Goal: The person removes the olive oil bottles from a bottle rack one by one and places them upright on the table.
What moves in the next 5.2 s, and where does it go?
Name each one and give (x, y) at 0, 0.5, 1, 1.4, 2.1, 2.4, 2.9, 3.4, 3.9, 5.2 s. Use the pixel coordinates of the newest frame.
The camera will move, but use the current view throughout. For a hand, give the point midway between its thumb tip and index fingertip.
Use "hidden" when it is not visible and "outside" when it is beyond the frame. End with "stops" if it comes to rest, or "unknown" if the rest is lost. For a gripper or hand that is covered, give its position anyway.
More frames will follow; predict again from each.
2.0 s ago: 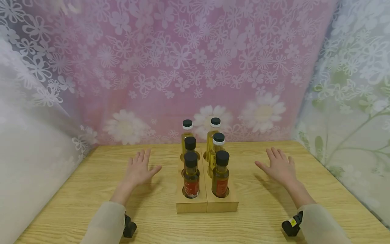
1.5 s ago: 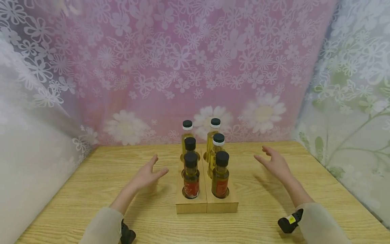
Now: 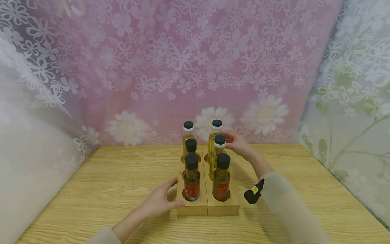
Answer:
tall yellow oil bottle with white neck: (214, 142) (214, 142) (224, 133) (236, 130) (270, 146) (273, 148) stops
right hand: (223, 138) (219, 140) (229, 132) (241, 125) (274, 137) (278, 139) (279, 139) (285, 142) (277, 143) (222, 154)

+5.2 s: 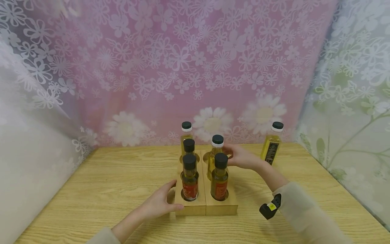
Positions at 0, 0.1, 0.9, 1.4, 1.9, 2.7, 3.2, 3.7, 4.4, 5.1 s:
tall yellow oil bottle with white neck: (214, 156) (214, 156) (225, 147) (240, 145) (258, 150) (279, 160) stops
right hand: (220, 154) (219, 154) (229, 145) (245, 139) (263, 144) (285, 150) (288, 152) (289, 153) (297, 158) (260, 156)

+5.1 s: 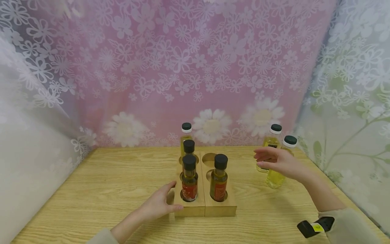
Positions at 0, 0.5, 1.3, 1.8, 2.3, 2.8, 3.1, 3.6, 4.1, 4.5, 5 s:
dark oil bottle with red label: (219, 180) (219, 180) (219, 180) (219, 180) (222, 177) (231, 169) (241, 167) (261, 172) (282, 177) (293, 180) (297, 182)
right hand: (259, 158) (240, 161) (224, 174) (221, 178) (225, 174) (236, 163) (246, 162) (266, 165) (286, 171) (297, 173) (302, 176)

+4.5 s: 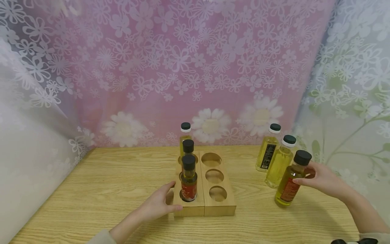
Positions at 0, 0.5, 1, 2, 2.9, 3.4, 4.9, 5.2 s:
right hand: (296, 173) (301, 175) (301, 176) (306, 179) (251, 158) (231, 148) (192, 137) (189, 140)

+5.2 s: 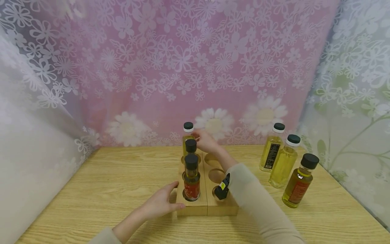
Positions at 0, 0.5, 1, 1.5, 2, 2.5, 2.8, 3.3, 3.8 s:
tall yellow oil bottle with white neck: (188, 138) (190, 138) (197, 133) (209, 127) (226, 128) (240, 134) (241, 140) (240, 147) (239, 147)
right hand: (192, 139) (195, 140) (201, 130) (213, 123) (230, 122) (244, 128) (245, 134) (243, 139) (243, 140)

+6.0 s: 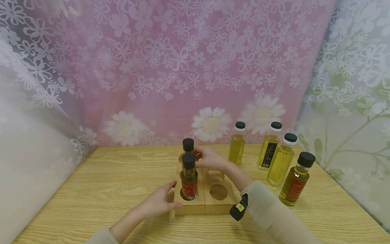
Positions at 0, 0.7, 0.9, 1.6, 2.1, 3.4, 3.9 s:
dark oil bottle with red label: (188, 152) (191, 152) (193, 151) (208, 144) (227, 142) (240, 159) (240, 161)
right hand: (192, 159) (193, 159) (195, 156) (212, 138) (231, 137) (243, 151) (243, 156)

